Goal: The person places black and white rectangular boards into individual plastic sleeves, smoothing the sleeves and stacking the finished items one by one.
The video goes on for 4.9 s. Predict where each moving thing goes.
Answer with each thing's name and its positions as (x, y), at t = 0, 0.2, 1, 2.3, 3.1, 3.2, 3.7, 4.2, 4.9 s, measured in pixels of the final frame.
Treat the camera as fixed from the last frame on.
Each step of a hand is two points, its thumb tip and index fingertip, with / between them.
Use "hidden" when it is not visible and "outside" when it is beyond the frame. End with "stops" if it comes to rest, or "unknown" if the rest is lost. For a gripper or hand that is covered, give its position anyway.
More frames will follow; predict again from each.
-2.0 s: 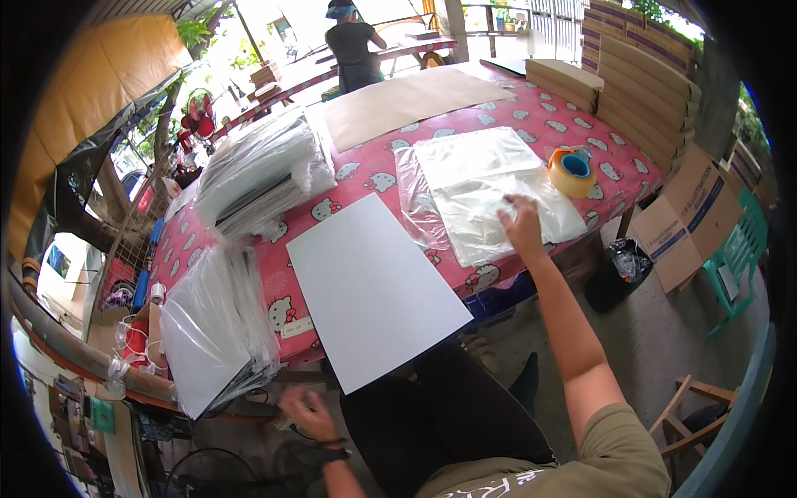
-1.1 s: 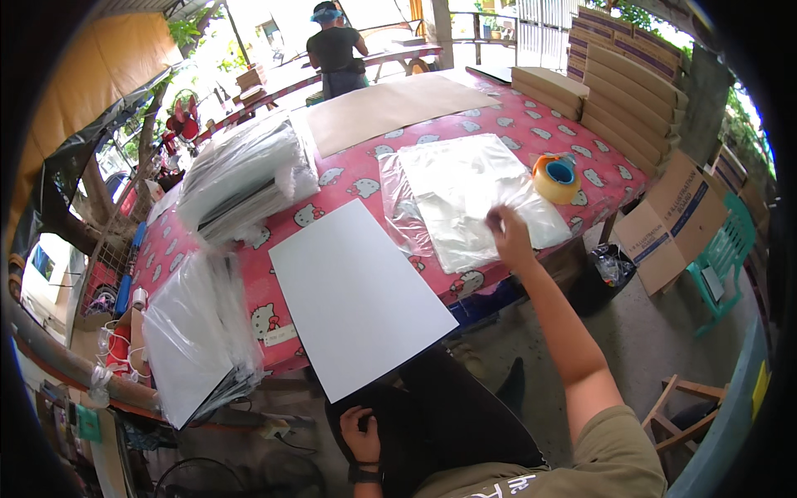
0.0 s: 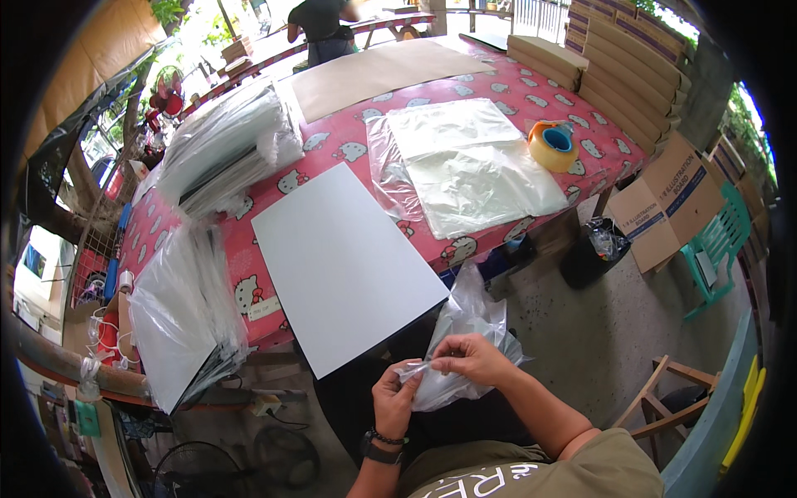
white board with black back: (342, 265) (342, 265) (342, 265) (342, 265) (342, 265) (347, 270) (341, 271) (367, 315) (279, 185)
clear plastic sleeve: (463, 345) (459, 343) (437, 379) (390, 401) (401, 358) (388, 346) (383, 348) (408, 390) (271, 196)
left hand: (419, 373)/(419, 366) (414, 369)/(417, 365) (386, 407)/(384, 405) (274, 401)/(290, 378) (308, 403)/(297, 388) (314, 375)/(292, 363) (317, 380)/(305, 365) (337, 418)/(331, 413) (185, 299)/(184, 290)
right hand: (434, 365)/(433, 362) (431, 363)/(433, 361) (481, 336)/(475, 352) (514, 424)/(482, 421) (488, 330)/(472, 323) (457, 296)/(448, 279) (454, 306)/(451, 284) (480, 346)/(480, 342) (429, 134)/(422, 127)

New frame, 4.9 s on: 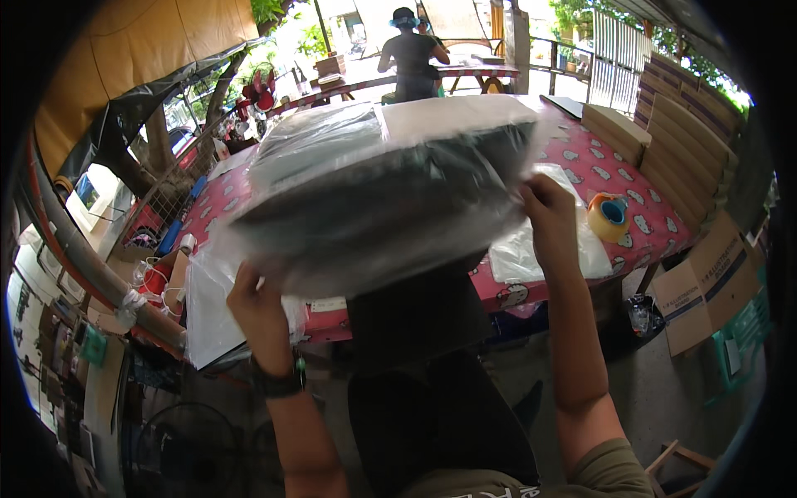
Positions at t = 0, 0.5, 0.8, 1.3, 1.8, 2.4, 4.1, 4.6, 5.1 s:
white board with black back: (386, 199) (395, 207) (427, 354) (434, 376) (409, 330) (354, 317) (250, 287) stops
clear plastic sleeve: (384, 205) (395, 213) (427, 352) (434, 375) (409, 330) (355, 317) (250, 287) stops
left hand: (275, 267)/(275, 260) (334, 315)/(335, 321) (368, 426)/(371, 431) (377, 484)/(380, 482) (340, 433)/(375, 408) (362, 391)/(357, 381) (375, 389)/(372, 387) stops
right hand: (514, 189)/(509, 182) (502, 253)/(507, 267) (511, 389)/(514, 395) (526, 455)/(526, 454) (468, 432)/(473, 442) (412, 434)/(410, 435) (516, 266)/(519, 260) (551, 242)/(545, 249) (603, 225)/(594, 224)

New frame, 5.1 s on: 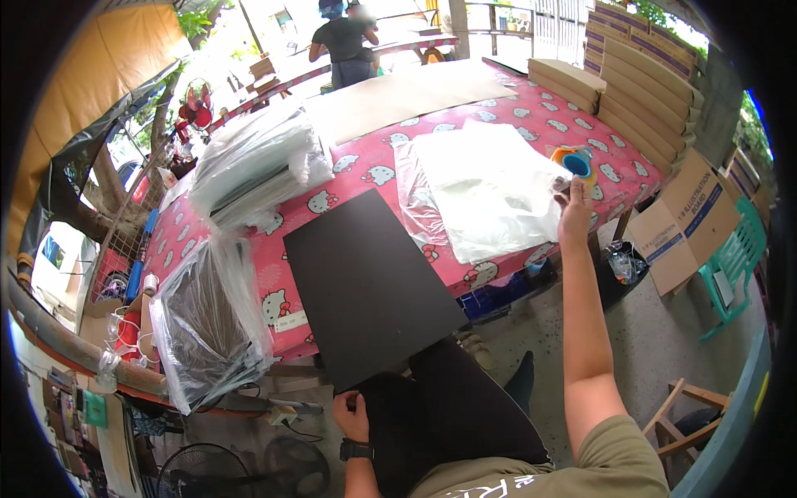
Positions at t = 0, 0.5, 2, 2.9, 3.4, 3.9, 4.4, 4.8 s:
clear plastic sleeve: (494, 189) (512, 378) (471, 378) (437, 420) (459, 410) (441, 396) (427, 383) (403, 431)
left hand: (360, 398)/(357, 397) (456, 408)/(445, 384) (408, 425)/(412, 426) (341, 414)/(366, 405) (365, 429)/(381, 434) (315, 427)/(352, 408) (335, 431)/(348, 414) (287, 432)/(302, 398)
right hand: (566, 184)/(556, 184) (437, 397)/(440, 399) (465, 374)/(460, 391) (486, 437)/(470, 442) (511, 326)/(493, 338) (534, 343)/(505, 348) (513, 370)/(482, 368) (498, 432)/(478, 437)

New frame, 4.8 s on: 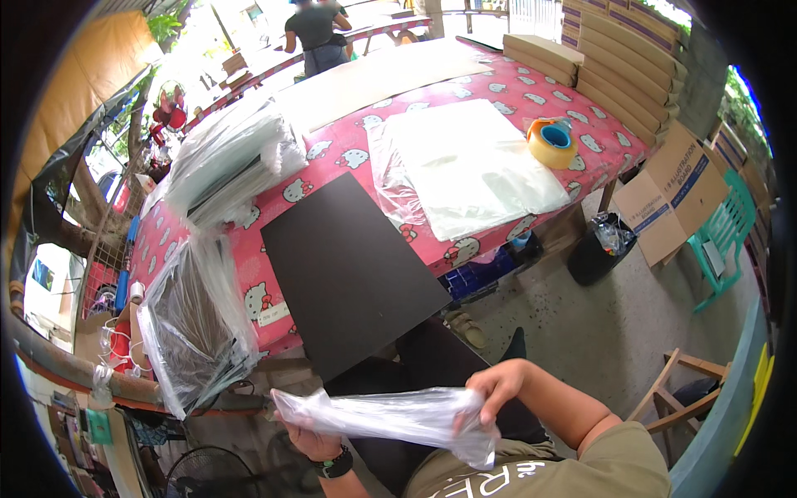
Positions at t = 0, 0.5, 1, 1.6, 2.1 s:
black rectangular board: (349, 273) (349, 273) (351, 278) (371, 318) (379, 325)
clear plastic sleeve: (392, 417) (400, 350) (394, 351) (423, 412) (413, 378)
left hand: (279, 426)/(291, 390) (326, 378)/(305, 363) (323, 385)/(311, 364) (351, 437)/(343, 432) (324, 394)/(310, 380)
right hand: (491, 412)/(471, 418) (463, 308)/(453, 285) (450, 311)/(449, 288) (483, 366)/(490, 362) (460, 311)/(457, 300)

